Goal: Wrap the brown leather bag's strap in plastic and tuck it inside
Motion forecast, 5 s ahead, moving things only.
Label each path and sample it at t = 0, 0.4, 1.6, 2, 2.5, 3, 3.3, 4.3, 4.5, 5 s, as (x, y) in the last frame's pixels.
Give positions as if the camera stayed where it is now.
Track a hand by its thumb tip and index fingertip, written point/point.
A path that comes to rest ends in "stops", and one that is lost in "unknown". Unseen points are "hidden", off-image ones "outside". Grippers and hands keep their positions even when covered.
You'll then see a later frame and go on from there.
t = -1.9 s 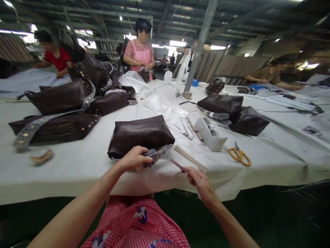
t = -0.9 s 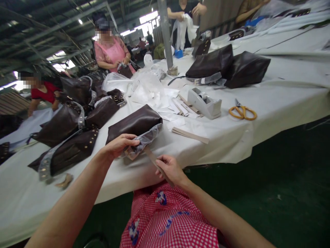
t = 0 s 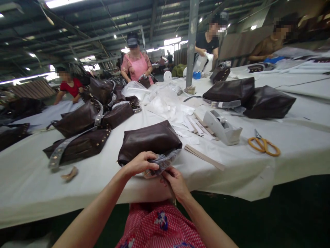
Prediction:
beige and white paper strip: (165, 175) (157, 155) (157, 163) (157, 164) (159, 168) (160, 169) stops
left hand: (157, 168)/(161, 166) (158, 169)/(160, 168) (161, 173)/(159, 169) (161, 175)/(158, 161) (160, 174)/(159, 160) (160, 173)/(161, 170) (160, 174)/(161, 172) (160, 175)/(161, 171) (160, 173)/(160, 172) (159, 172)/(160, 173)

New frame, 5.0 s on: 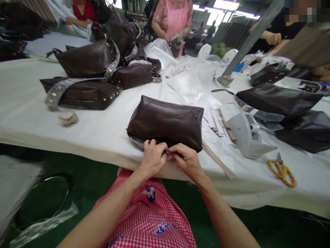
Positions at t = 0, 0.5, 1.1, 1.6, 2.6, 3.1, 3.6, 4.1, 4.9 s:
dark brown leather bag with plastic-wrapped strap: (167, 124) (167, 124) (169, 124) (167, 123) (157, 125) (157, 124) (164, 122) stops
piece of clear tape: hidden hidden hidden hidden (264, 134) (274, 138) (240, 150) (193, 167) (175, 159)
left hand: (166, 153)/(167, 155) (165, 154)/(167, 156) (165, 155)/(168, 155) (167, 154)/(167, 154) (167, 152)/(166, 155) (167, 152)/(167, 153) (168, 155)/(167, 153) (172, 152)/(173, 151) (172, 156)/(173, 153)
right hand: (175, 153)/(169, 155) (175, 154)/(168, 157) (174, 158)/(169, 160) (175, 160)/(171, 163) (262, 128)/(264, 133) (273, 134)/(278, 142) unknown

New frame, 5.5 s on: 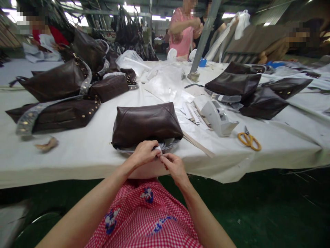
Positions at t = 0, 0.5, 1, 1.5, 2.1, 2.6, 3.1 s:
dark brown leather bag with plastic-wrapped strap: (147, 125) (147, 128) (143, 130) (142, 135) (149, 131) (144, 132) (144, 134)
left hand: (158, 151)/(159, 152) (159, 150)/(159, 151) (162, 147)/(161, 149) (163, 149)/(162, 150) (163, 152)/(163, 153) (160, 154)/(160, 154) (162, 153)/(165, 156)
right hand: (161, 157)/(160, 160) (163, 157)/(165, 155) (160, 150)/(161, 146) unknown

